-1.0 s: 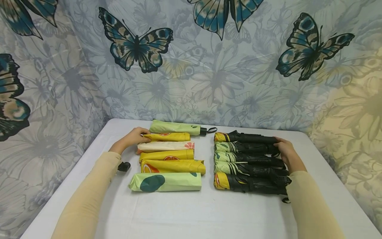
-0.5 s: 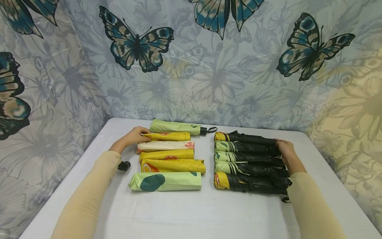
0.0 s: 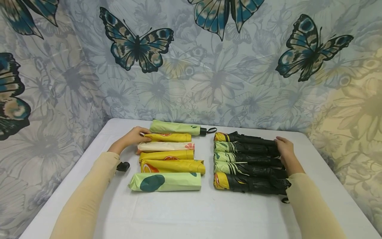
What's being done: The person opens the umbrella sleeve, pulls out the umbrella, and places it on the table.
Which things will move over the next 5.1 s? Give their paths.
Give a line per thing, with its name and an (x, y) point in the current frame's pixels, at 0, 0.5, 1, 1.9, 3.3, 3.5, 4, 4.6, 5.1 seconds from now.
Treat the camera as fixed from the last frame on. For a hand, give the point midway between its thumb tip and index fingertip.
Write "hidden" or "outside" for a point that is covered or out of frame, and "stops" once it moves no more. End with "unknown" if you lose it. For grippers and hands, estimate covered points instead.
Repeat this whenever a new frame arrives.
left hand: (157, 138) (158, 136) (157, 126) (159, 123) (160, 127) stops
right hand: (284, 138) (280, 131) (263, 124) (235, 122) (210, 130) (210, 130) (210, 129) (209, 129) (208, 126)

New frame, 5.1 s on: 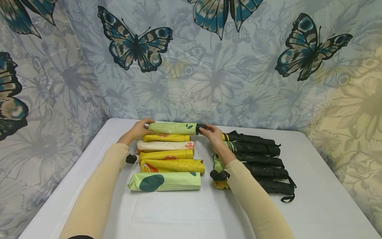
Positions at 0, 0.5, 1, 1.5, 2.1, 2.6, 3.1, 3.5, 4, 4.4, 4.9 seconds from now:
black folded umbrella with yellow tip: (200, 128) (201, 126) (204, 126) (208, 126) (216, 127) (222, 126) (236, 125) (244, 127) (243, 129) stops
right hand: (208, 126) (214, 124) (225, 121) (236, 120) (250, 119) (256, 118) (272, 121) (281, 122) (281, 124) (281, 129) (279, 134)

